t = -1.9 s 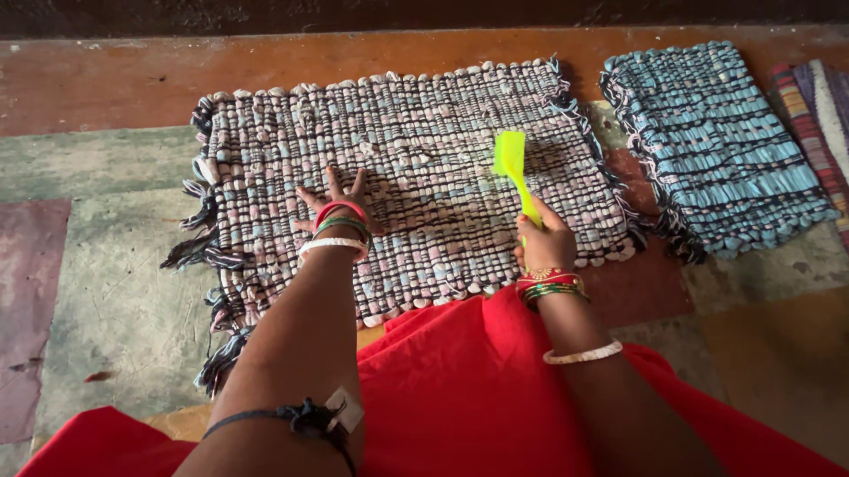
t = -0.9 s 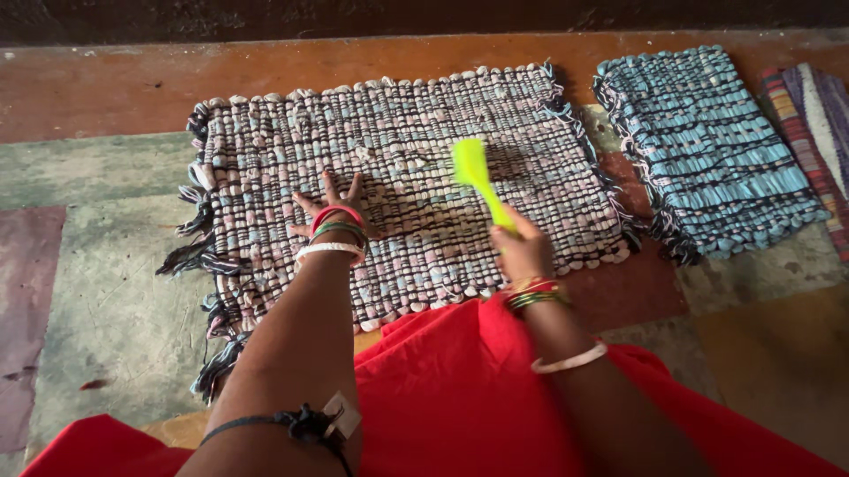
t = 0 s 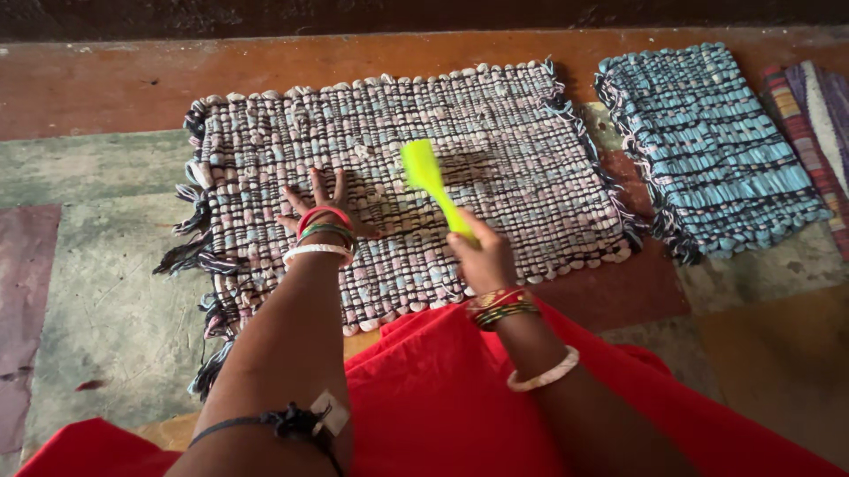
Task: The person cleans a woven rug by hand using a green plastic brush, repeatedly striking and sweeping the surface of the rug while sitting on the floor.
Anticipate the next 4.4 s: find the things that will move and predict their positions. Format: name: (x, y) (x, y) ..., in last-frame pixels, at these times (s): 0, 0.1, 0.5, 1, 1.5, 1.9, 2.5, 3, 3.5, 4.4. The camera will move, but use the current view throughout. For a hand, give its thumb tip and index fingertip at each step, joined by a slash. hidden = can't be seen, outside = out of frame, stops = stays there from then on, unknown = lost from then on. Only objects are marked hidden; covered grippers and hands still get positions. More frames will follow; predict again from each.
lime green plastic brush: (435, 187) (433, 192) (467, 179) (484, 176) (508, 177) (453, 185) (444, 180) (431, 179) (464, 157) (431, 152)
right hand: (457, 234)/(462, 209) (449, 240)/(454, 214) (480, 227)/(490, 204) (491, 223)/(500, 199) (504, 219)/(514, 197) (465, 232)/(471, 206) (457, 230)/(464, 203) (451, 226)/(459, 197) (473, 201)/(483, 177) (445, 200)/(451, 179)

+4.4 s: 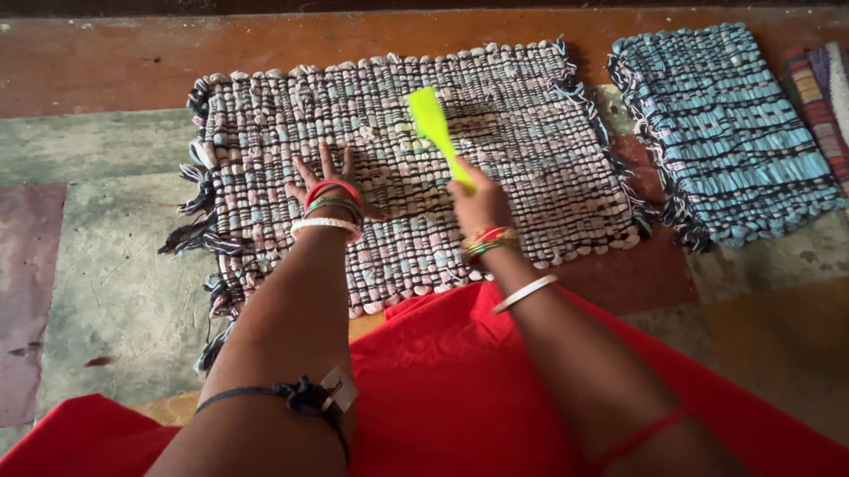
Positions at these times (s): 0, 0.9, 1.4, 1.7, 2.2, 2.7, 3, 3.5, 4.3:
lime green plastic brush: (440, 136) (491, 142) (449, 141) (517, 148) (514, 149) (488, 151) (458, 146) (486, 148) (443, 159)
right hand: (454, 186)/(459, 164) (511, 181)/(512, 159) (469, 192)/(469, 167) (524, 190)/(532, 169) (525, 187)/(531, 166) (503, 194)/(509, 173) (481, 189)/(488, 167) (496, 188)/(507, 162) (470, 204)/(474, 180)

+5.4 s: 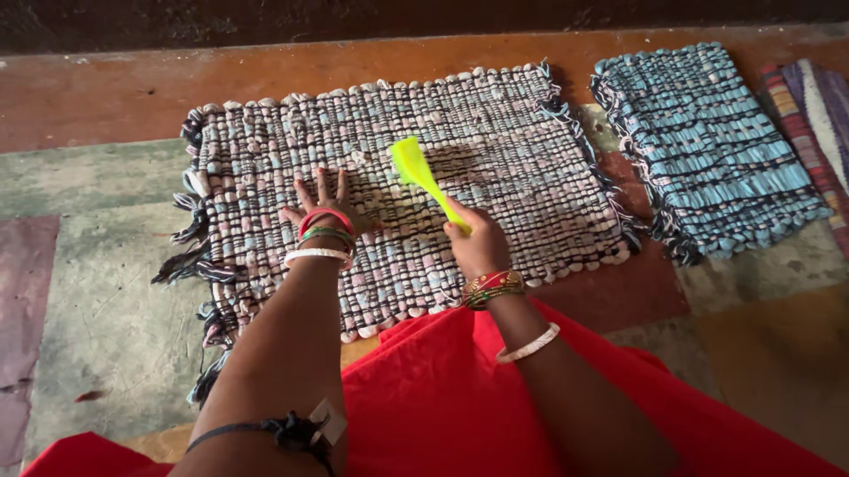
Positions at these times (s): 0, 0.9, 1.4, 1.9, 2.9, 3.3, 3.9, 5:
lime green plastic brush: (426, 180) (499, 174) (501, 179) (476, 178) (428, 182) (511, 175) (511, 178) (493, 178)
right hand: (447, 225)/(451, 199) (507, 215)/(513, 194) (513, 219)/(520, 198) (492, 221)/(497, 200) (451, 229)/(455, 206) (515, 211)/(526, 190) (515, 214)/(526, 194) (508, 219)/(514, 198)

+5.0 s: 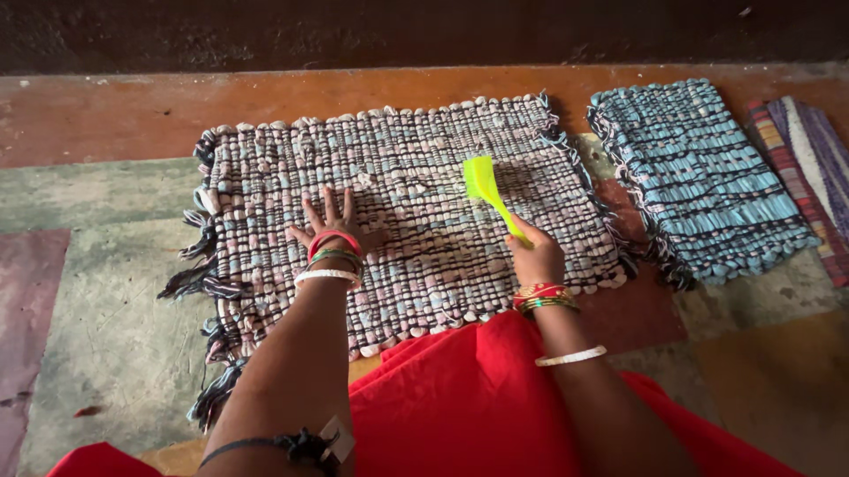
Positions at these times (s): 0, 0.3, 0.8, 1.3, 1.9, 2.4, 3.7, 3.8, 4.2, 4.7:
lime green plastic brush: (492, 196) (450, 199) (434, 203) (490, 196) (506, 195) (515, 196) (496, 193) (441, 198) (511, 195) (515, 193)
left hand: (391, 236)/(348, 190) (384, 209)/(343, 167) (380, 212)/(343, 175) (381, 208)/(343, 172) (373, 204)/(330, 174) (374, 204)/(333, 174) (381, 219)/(337, 177) stops
right hand: (507, 237)/(513, 216) (467, 241)/(472, 217) (456, 249)/(460, 227) (496, 234)/(505, 214) (509, 229)/(517, 212) (522, 233)/(530, 213) (501, 230)/(509, 211) (464, 241)/(471, 217) (514, 230)/(522, 209) (518, 229)/(527, 209)

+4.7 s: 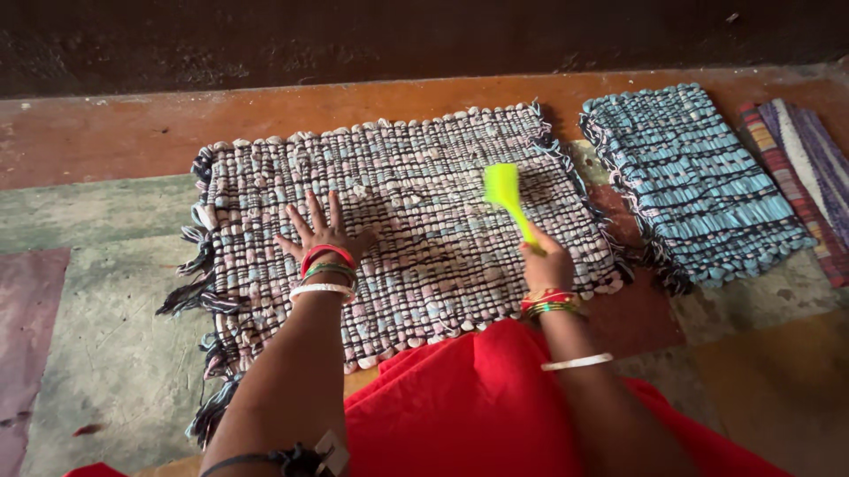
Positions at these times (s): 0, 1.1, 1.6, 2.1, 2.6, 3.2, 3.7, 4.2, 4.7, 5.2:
lime green plastic brush: (511, 204) (448, 215) (427, 211) (467, 197) (513, 198) (507, 201) (454, 207) (424, 210) (497, 197) (517, 202)
left hand: (380, 234)/(331, 191) (377, 183)/(327, 146) (375, 189)/(328, 157) (377, 200)/(332, 168) (379, 211)/(340, 179) stops
right hand: (515, 240)/(524, 220) (473, 241)/(470, 245) (443, 249)/(445, 223) (472, 238)/(476, 216) (508, 233)/(516, 211) (513, 237)/(519, 216) (470, 244)/(475, 221) (450, 249)/(451, 225) (498, 234)/(504, 217) (518, 238)/(525, 219)

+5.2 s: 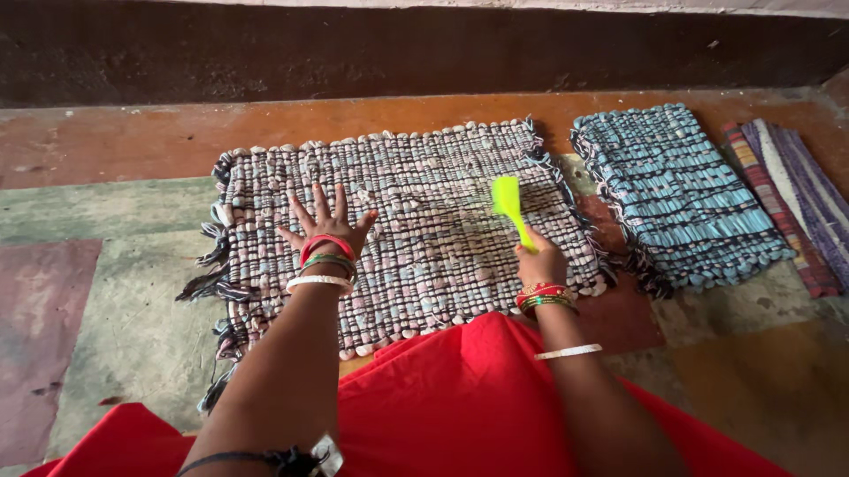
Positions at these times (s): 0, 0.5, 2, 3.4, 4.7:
lime green plastic brush: (512, 212) (474, 212) (510, 210) (459, 212) (444, 214)
right hand: (513, 247)/(520, 229) (490, 251)/(493, 232) (511, 243)/(519, 225) (468, 254)/(474, 230) (463, 252)/(470, 229)

